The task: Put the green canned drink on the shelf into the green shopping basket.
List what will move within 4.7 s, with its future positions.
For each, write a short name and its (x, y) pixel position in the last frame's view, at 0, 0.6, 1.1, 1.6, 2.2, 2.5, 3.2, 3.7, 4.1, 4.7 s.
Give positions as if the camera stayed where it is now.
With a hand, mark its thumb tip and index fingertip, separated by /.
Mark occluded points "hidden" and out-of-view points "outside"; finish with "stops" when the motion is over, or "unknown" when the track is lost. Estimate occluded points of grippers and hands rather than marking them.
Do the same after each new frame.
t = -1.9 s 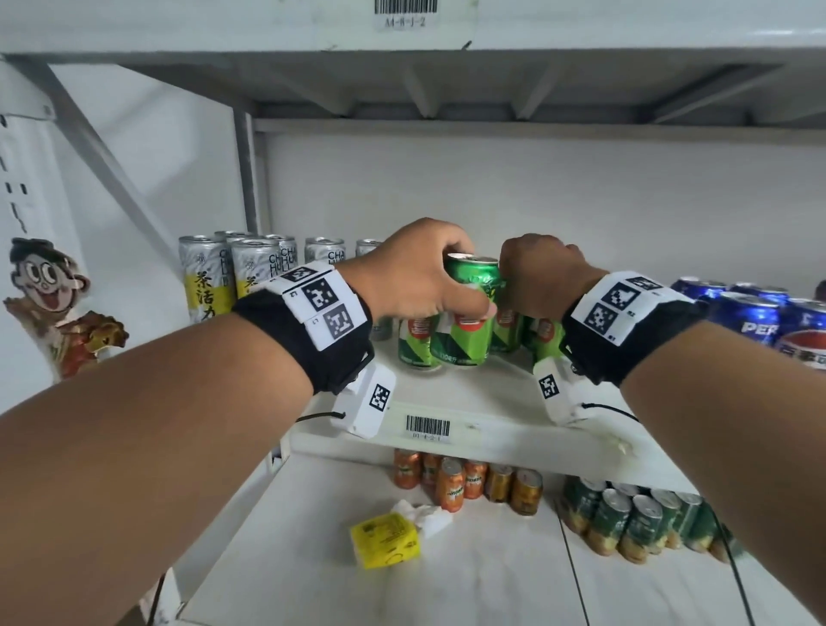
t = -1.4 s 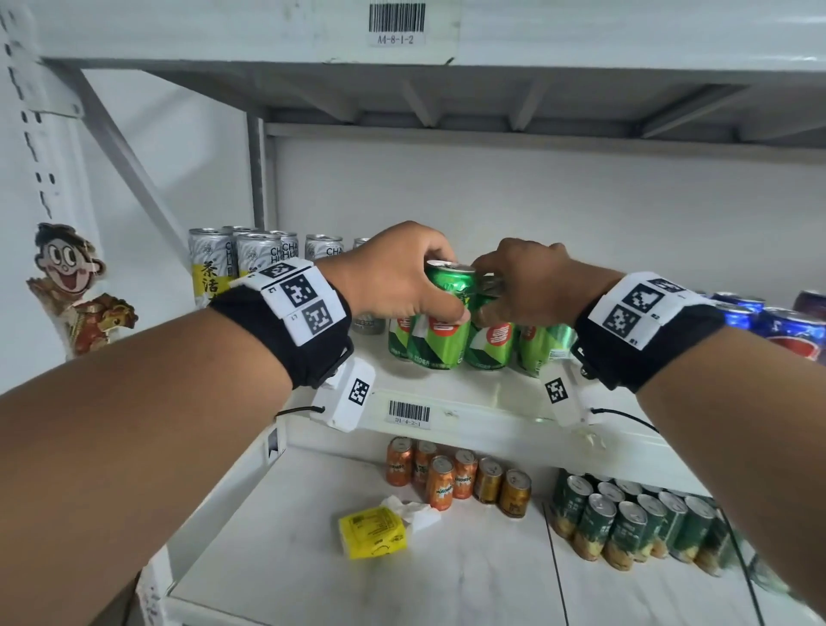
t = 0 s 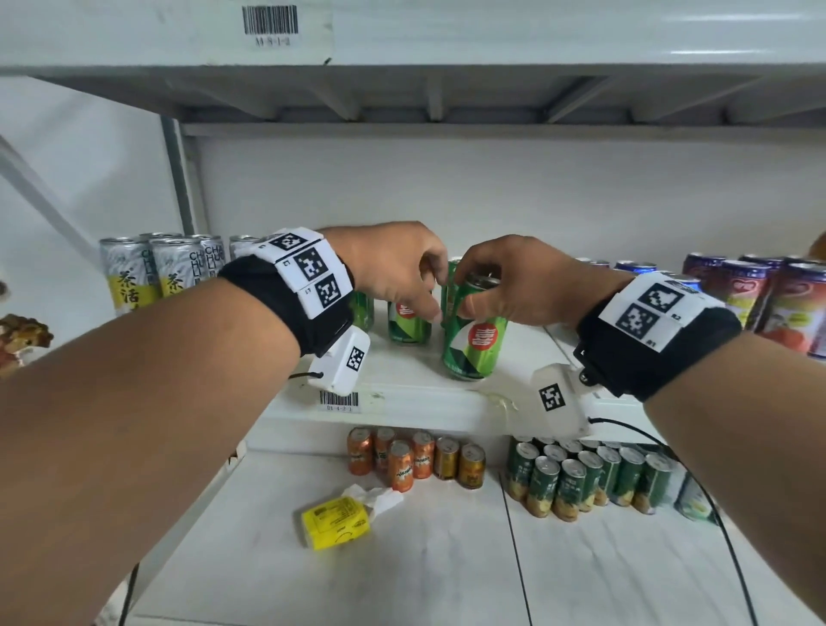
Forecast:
green 7UP can: (474, 329) (593, 334) (608, 339) (598, 337) (605, 331) (607, 332) (604, 335) (608, 338) (594, 337) (602, 340)
left hand: (443, 320)/(440, 287) (612, 354)/(576, 330) (621, 367)/(584, 326) (597, 342)/(581, 332) (608, 372)/(577, 323) (602, 377)/(579, 320) (587, 340)/(564, 327) (612, 376)/(588, 332) (612, 374)/(579, 325) (614, 352)/(576, 330)
right hand: (460, 304)/(455, 282) (577, 303)/(578, 291) (607, 306)/(587, 318) (601, 310)/(580, 328) (600, 336)/(594, 305) (592, 360)/(601, 312) (608, 309)/(586, 317) (609, 327)/(602, 315) (596, 334)/(586, 311) (612, 323)/(583, 325)

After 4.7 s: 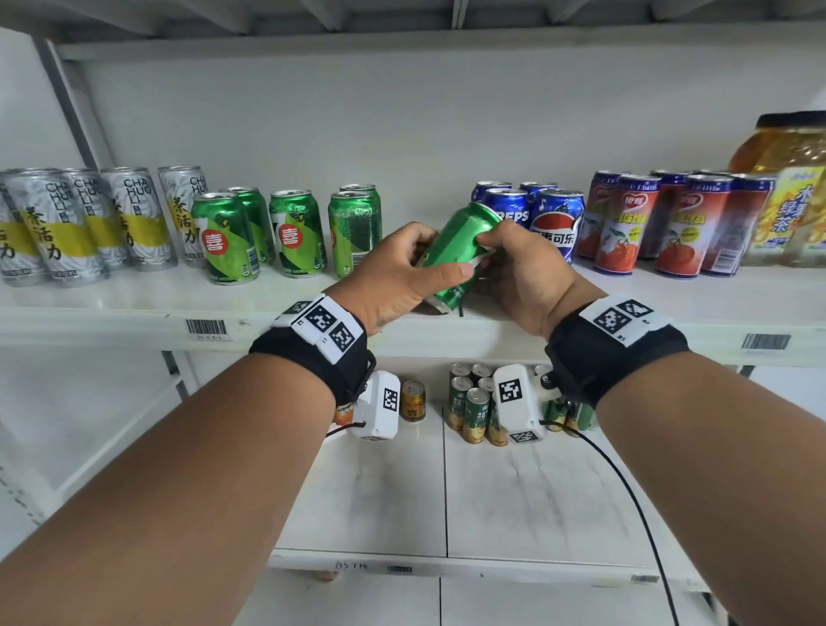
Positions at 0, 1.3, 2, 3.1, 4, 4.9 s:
green 7UP can: (457, 256) (329, 247) (166, 228) (176, 234) stops
green 7UP can: (352, 232) (352, 232) (352, 232) (379, 236) (389, 251) (380, 246)
left hand: (471, 268)/(450, 250) (407, 285)/(392, 242) (290, 246)/(291, 206) (356, 256)/(352, 228) (390, 269)/(386, 258) (389, 291)/(375, 241)
right hand: (472, 238)/(454, 245) (379, 233)/(398, 209) (294, 167)/(302, 168) (352, 219)/(378, 190) (394, 224)/(383, 250) (360, 252)/(389, 223)

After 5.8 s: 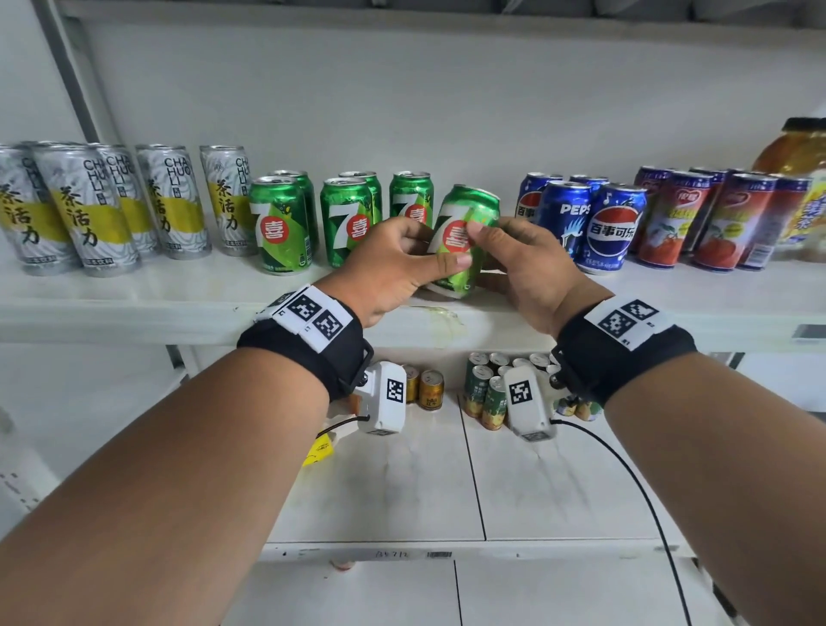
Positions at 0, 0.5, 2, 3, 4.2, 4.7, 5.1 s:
left hand: (462, 265)/(444, 245) (470, 270)/(456, 254) (471, 277)/(464, 245) (464, 285)/(450, 225) (473, 265)/(454, 243) (477, 264)/(461, 244) (461, 258)/(440, 218)
right hand: (471, 230)/(462, 236) (467, 232)/(460, 245) (476, 229)/(470, 233) (458, 266)/(463, 217) (466, 217)/(463, 238) (474, 224)/(467, 233) (435, 204)/(457, 192)

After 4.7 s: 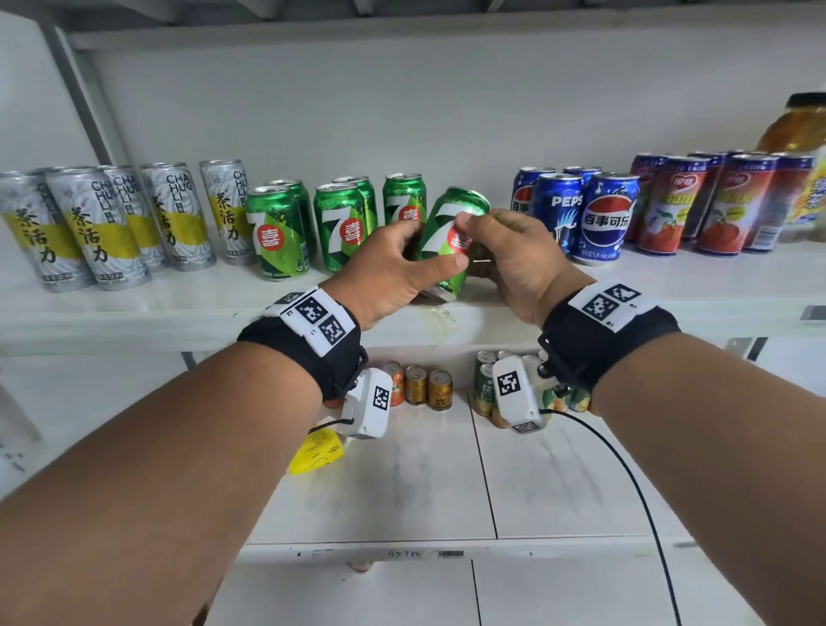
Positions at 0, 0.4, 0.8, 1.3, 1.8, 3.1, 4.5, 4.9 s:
green 7UP can: (448, 244) (430, 246) (413, 237) (407, 214) (420, 208) (393, 197) stops
green 7UP can: (405, 204) (405, 204) (405, 204) (415, 220) (459, 221) (443, 242) (441, 232) (440, 231)
left hand: (464, 261)/(451, 243) (448, 257)/(427, 219) (427, 231)/(414, 203) (422, 202)/(409, 181) (438, 201)/(423, 181) (454, 268)/(439, 239) (459, 288)/(432, 227) (456, 280)/(431, 227)
right hand: (460, 223)/(456, 232) (417, 204)/(441, 192) (415, 154)/(425, 171) (406, 193)/(406, 176) (453, 194)/(447, 180) (422, 227)/(427, 224) (426, 240)/(441, 216) (427, 254)/(444, 215)

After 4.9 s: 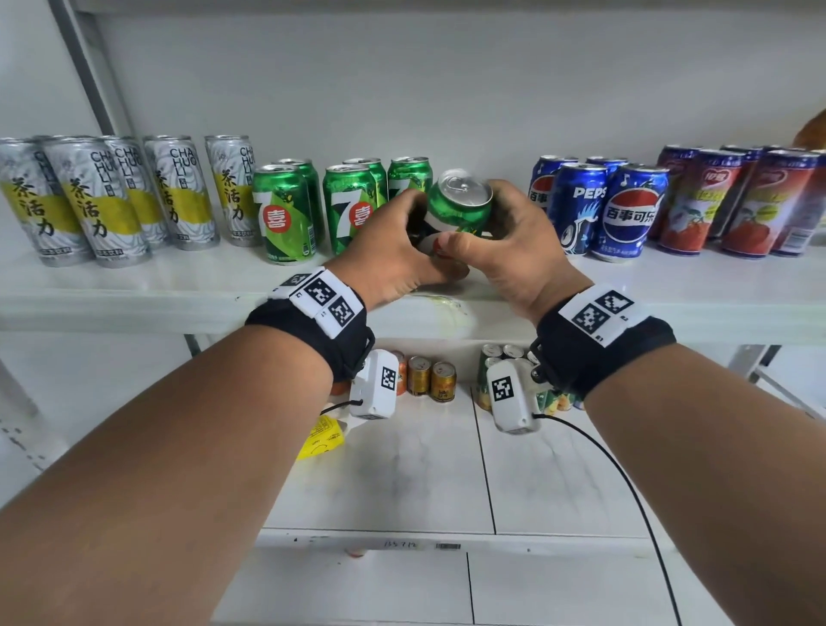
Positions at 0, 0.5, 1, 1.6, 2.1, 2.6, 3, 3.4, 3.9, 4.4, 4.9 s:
green 7UP can: (409, 182) (409, 182) (409, 182) (409, 182) (409, 182) (409, 182) (409, 182) (409, 182) (423, 193) (433, 201) (480, 212)
green 7UP can: (454, 217) (452, 223) (453, 232) (448, 218) (434, 224) (445, 219) (443, 230) (437, 212) (429, 207) (431, 212) (436, 205)
left hand: (470, 269)/(445, 213) (468, 241)/(437, 228) (463, 226)/(448, 250) (454, 264)/(437, 209) (441, 271)/(436, 207) (458, 247)/(438, 206) (457, 249)/(439, 217) (462, 234)/(435, 181) (443, 206)/(424, 175) (443, 215)/(420, 180) (453, 200)/(429, 170)
right hand: (440, 241)/(460, 200) (454, 201)/(453, 218) (455, 192)/(448, 225) (444, 237)/(464, 201) (435, 253)/(458, 207) (454, 210)/(465, 193) (446, 217)/(464, 195) (439, 211)/(456, 173) (418, 158)/(417, 147) (441, 196)/(430, 165) (478, 192)/(482, 159)

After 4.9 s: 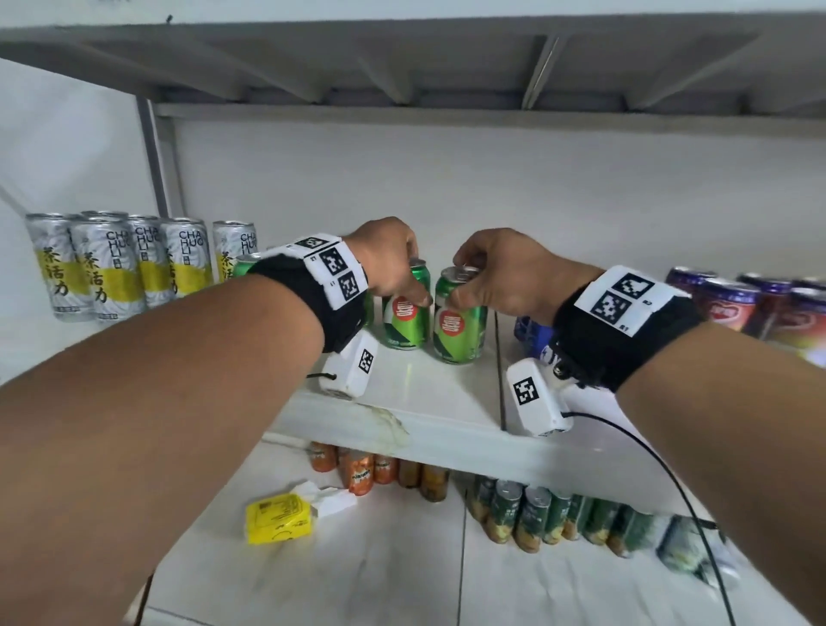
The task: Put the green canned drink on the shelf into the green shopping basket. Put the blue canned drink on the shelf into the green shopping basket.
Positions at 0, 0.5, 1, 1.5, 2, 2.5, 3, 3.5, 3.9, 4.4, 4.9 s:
green 7UP can: (460, 315) (470, 335) (731, 385) outside outside stops
blue Pepsi can: (576, 326) (576, 326) (576, 326) (576, 326) (536, 321) (530, 318) (481, 293) (453, 319) (427, 323) (423, 297) (504, 319)
left hand: (428, 302)/(411, 270) (453, 362)/(466, 306) (710, 385)/(727, 333) (780, 342)/(772, 326) (559, 288)/(552, 268) (501, 324)/(488, 284) (463, 330)/(453, 313) (409, 305)/(414, 337) (387, 339)/(393, 349) (374, 362)/(367, 287) (497, 369)/(489, 283)
right hand: (448, 299)/(460, 266) (452, 349)/(477, 301) (733, 373)/(762, 315) outside (579, 287)/(583, 266) (519, 317)/(525, 282) (447, 260)/(472, 260) (413, 292)/(416, 319) (353, 400)/(374, 336) (340, 358)/(380, 277) (474, 310)/(507, 278)

